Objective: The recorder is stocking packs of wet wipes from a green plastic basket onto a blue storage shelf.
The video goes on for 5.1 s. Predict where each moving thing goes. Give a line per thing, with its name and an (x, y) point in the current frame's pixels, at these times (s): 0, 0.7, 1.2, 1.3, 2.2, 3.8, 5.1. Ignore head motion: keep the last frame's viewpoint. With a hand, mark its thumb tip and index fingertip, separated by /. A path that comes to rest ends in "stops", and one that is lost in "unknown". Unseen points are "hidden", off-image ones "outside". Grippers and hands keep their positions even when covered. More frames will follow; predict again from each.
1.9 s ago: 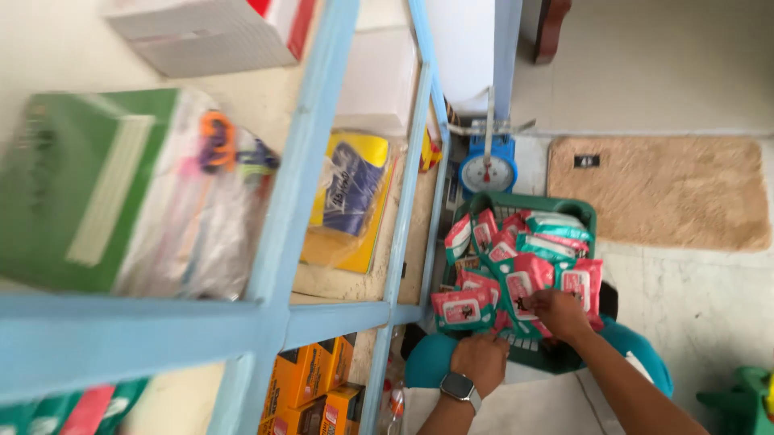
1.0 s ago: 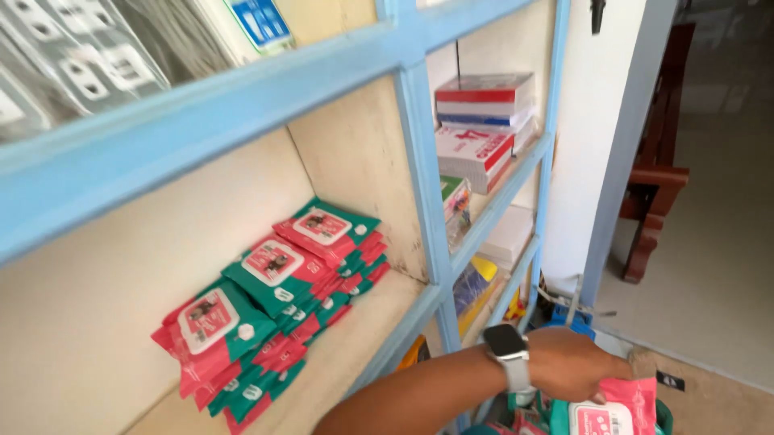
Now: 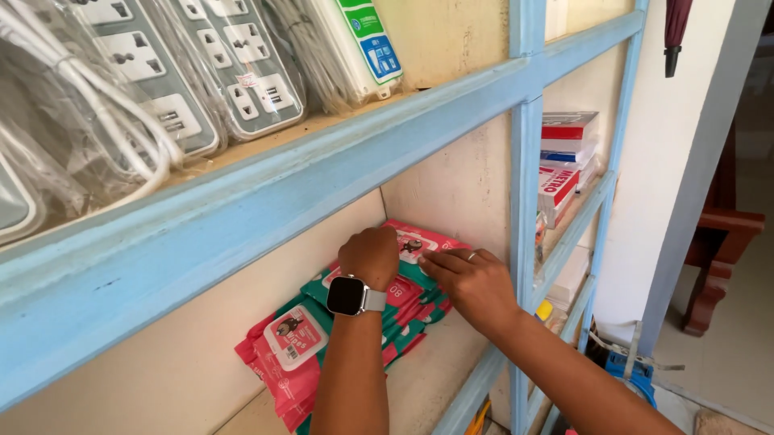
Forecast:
left hand: (387, 240)/(386, 239) (400, 250)/(394, 251) (404, 250)/(401, 249) (415, 252)/(414, 245) outside outside (773, 421)/outside
right hand: (445, 278)/(425, 259) (440, 275)/(415, 251) (457, 296)/(429, 262) (464, 303)/(440, 270) outside outside outside

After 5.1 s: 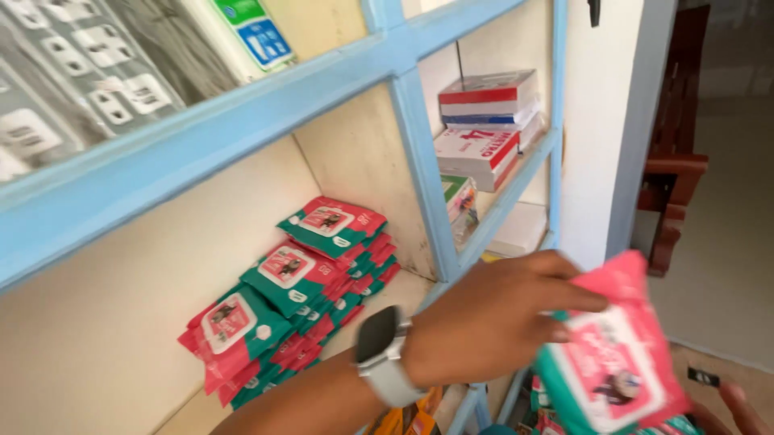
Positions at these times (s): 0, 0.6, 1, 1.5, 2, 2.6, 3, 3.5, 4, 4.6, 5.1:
pink and teal wet wipes pack: (611, 356) (312, 317) (261, 271) (266, 271) (282, 271) (288, 279) stops
left hand: (557, 331)/(605, 306) (275, 309)/(298, 280) (259, 294)/(264, 274) (268, 278)/(272, 255) (305, 259)/(309, 241) (312, 259)/(307, 236) (323, 265)/(305, 237) outside/(672, 405) outside outside outside
right hand: outside/(638, 420) (351, 367)/(326, 356) (299, 303)/(269, 294) (286, 307)/(271, 278) (292, 316)/(287, 276) (332, 345)/(317, 302) (540, 428)/(527, 391) outside outside outside outside

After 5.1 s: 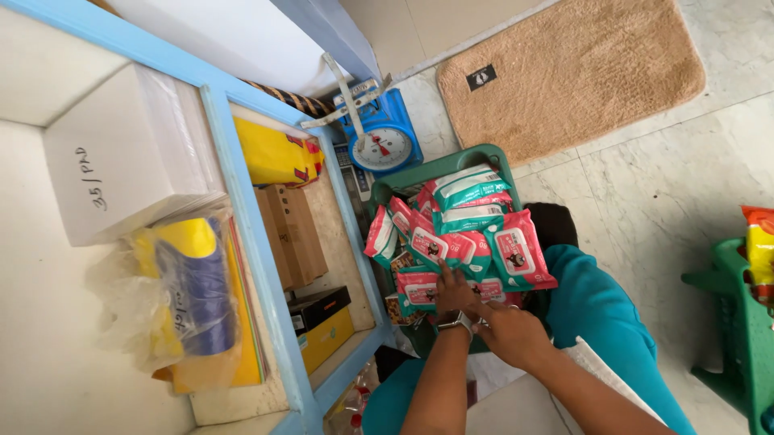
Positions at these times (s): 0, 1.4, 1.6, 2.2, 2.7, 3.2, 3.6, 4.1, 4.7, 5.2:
right hand: (477, 329)/(470, 308) outside unknown

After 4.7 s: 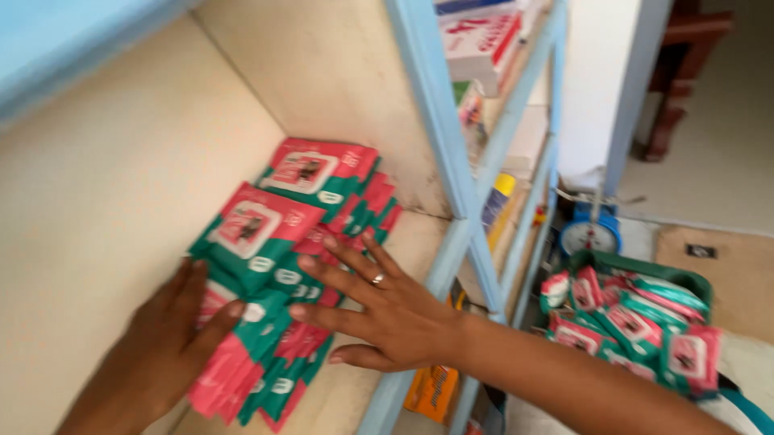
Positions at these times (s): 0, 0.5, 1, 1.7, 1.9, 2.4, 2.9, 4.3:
pink and teal wet wipes pack: hidden hidden hidden hidden hidden hidden (632, 324) (649, 422)
left hand: (231, 309)/(195, 262) (452, 410)/(434, 307) outside (612, 393)/(604, 386) (621, 375)/(614, 363) (645, 363)/(640, 363) (635, 345)/(639, 339) (600, 417)/(617, 394)
right hand: (332, 356)/(297, 299) (647, 352)/(640, 311) (613, 411)/(601, 382) (640, 380)/(640, 363) (641, 373)/(642, 354) (651, 365)/(658, 351) (666, 358)/(659, 346) unknown

